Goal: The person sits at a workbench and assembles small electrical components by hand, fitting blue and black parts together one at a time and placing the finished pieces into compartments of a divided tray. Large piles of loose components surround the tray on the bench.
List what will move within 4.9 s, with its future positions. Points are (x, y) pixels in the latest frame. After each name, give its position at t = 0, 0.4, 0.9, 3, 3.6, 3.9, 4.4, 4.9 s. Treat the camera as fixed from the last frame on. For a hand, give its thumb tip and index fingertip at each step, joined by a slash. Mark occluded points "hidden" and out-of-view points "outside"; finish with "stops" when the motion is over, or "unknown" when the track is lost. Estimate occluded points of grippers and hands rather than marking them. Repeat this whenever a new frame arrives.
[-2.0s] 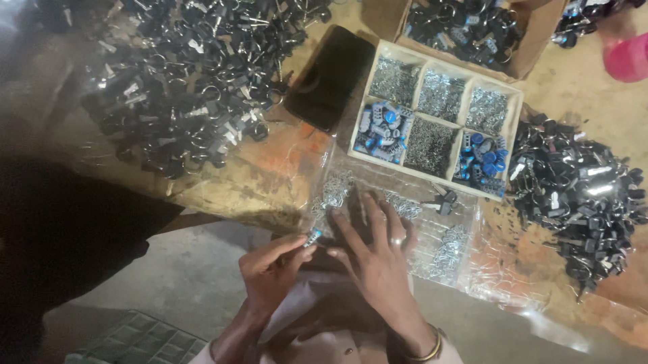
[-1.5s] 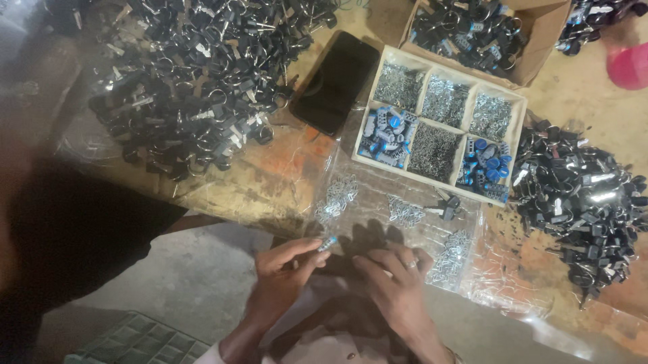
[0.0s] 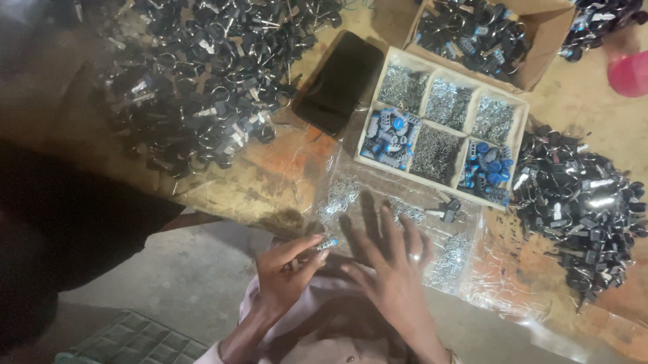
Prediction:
right hand: (345, 269)/(355, 228) (344, 265)/(355, 226) (344, 259)/(344, 251) unknown

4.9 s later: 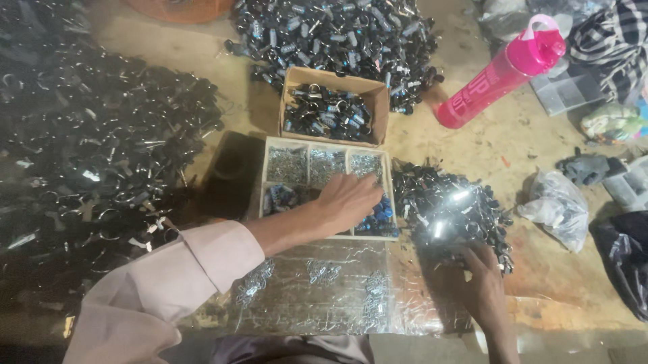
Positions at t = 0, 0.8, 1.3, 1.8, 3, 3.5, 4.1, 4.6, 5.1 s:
grey lock cylinder with blue cap: hidden (381, 194) (302, 202) (312, 204) (281, 176) (281, 177) (285, 184) (288, 185) (292, 188)
left hand: (369, 212)/(368, 198) (382, 202)/(382, 190) (307, 211)/(309, 194) (309, 212)/(311, 197) (282, 184)/(279, 169) (280, 186)/(277, 169) (283, 191)/(280, 176) (287, 194)/(283, 178) (290, 196)/(288, 182)
right hand: (450, 267)/(452, 248) (474, 256)/(479, 244) (373, 258)/(378, 245) (374, 278)/(367, 256) (241, 302)/(245, 261) (247, 320)/(239, 296) (359, 312)/(369, 281) (362, 318)/(373, 296) (299, 284)/(302, 275)

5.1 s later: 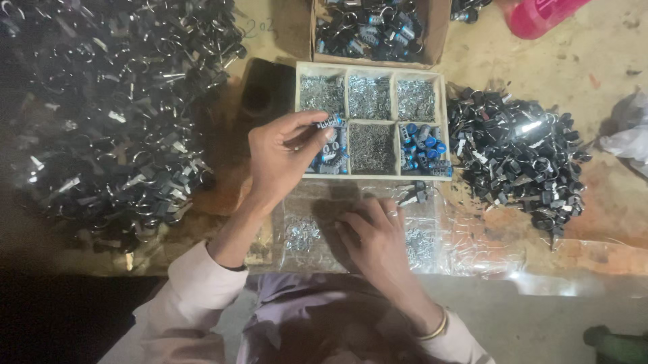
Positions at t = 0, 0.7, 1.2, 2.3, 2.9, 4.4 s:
grey lock cylinder with blue cap: (330, 122) (365, 140) (361, 148) (365, 149) (361, 154) (366, 147)
left hand: (327, 132)/(325, 115) (361, 151)/(360, 132) (360, 157)/(356, 141) stops
right hand: (340, 226)/(342, 217) (401, 143)/(401, 124) (376, 148)/(370, 147) (381, 145)/(378, 138) (374, 157)/(371, 145) (384, 144)/(379, 133)

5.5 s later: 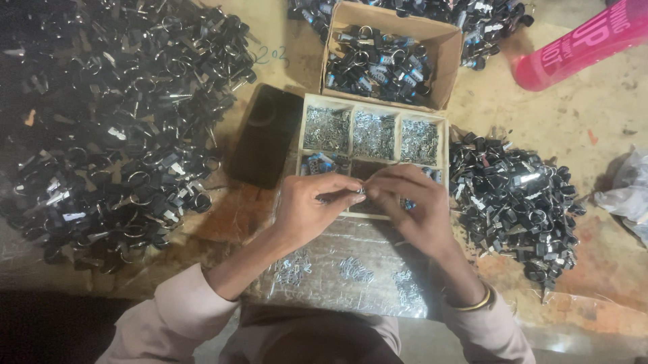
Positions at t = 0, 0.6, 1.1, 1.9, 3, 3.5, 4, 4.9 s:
grey lock cylinder with blue cap: (359, 191) (367, 189) (362, 189) (367, 188) (365, 183) (362, 185) (303, 271) (334, 306)
left hand: (359, 197)/(358, 184) (357, 198)/(358, 183) (357, 196)/(357, 184) (357, 196)/(356, 186) (354, 194)/(353, 183) (354, 193)/(353, 181) (297, 283)/(288, 271) (327, 317)/(323, 302)
right hand: (379, 190)/(374, 180) (385, 191)/(381, 180) (379, 194)/(376, 182) (384, 178)/(387, 170) (397, 171)/(397, 165) (421, 245)/(425, 234) (353, 294)/(362, 281) (370, 308)/(366, 300)

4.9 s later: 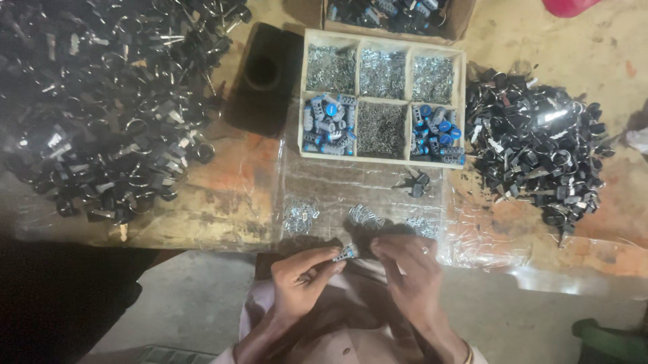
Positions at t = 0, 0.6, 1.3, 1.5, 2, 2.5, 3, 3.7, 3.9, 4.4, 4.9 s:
right hand: (380, 255)/(377, 246) (361, 265)/(362, 254) (389, 268)/(391, 254) (390, 271)/(392, 263) (360, 260)/(367, 248) (354, 262)/(359, 234) (364, 266)/(362, 259) (356, 259)/(353, 249) (354, 257)/(360, 245) (368, 259)/(374, 236) (382, 267)/(373, 258)

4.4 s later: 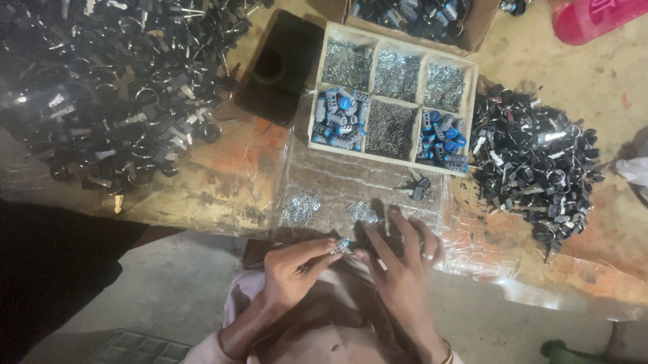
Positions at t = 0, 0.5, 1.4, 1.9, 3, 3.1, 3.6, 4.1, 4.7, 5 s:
grey lock cylinder with blue cap: (341, 247) (338, 244) (339, 243) (305, 236) (320, 238) (323, 235) (291, 238) (318, 239) (328, 242) (341, 265)
left hand: (334, 255)/(330, 243) (333, 255)/(329, 241) (329, 253)/(329, 245) (300, 249)/(295, 235) (316, 250)/(311, 236) (315, 251)/(311, 237) (287, 250)/(280, 240) (316, 251)/(307, 239) (319, 256)/(318, 248) (337, 270)/(337, 259)
right hand: (363, 256)/(371, 233) (375, 265)/(368, 256) (346, 259)/(346, 248) (327, 247)/(337, 211) (336, 247)/(331, 233) (332, 247)/(335, 230) (317, 253)/(311, 234) (346, 246)/(347, 240) (330, 256)/(339, 239) (371, 235)/(368, 221)

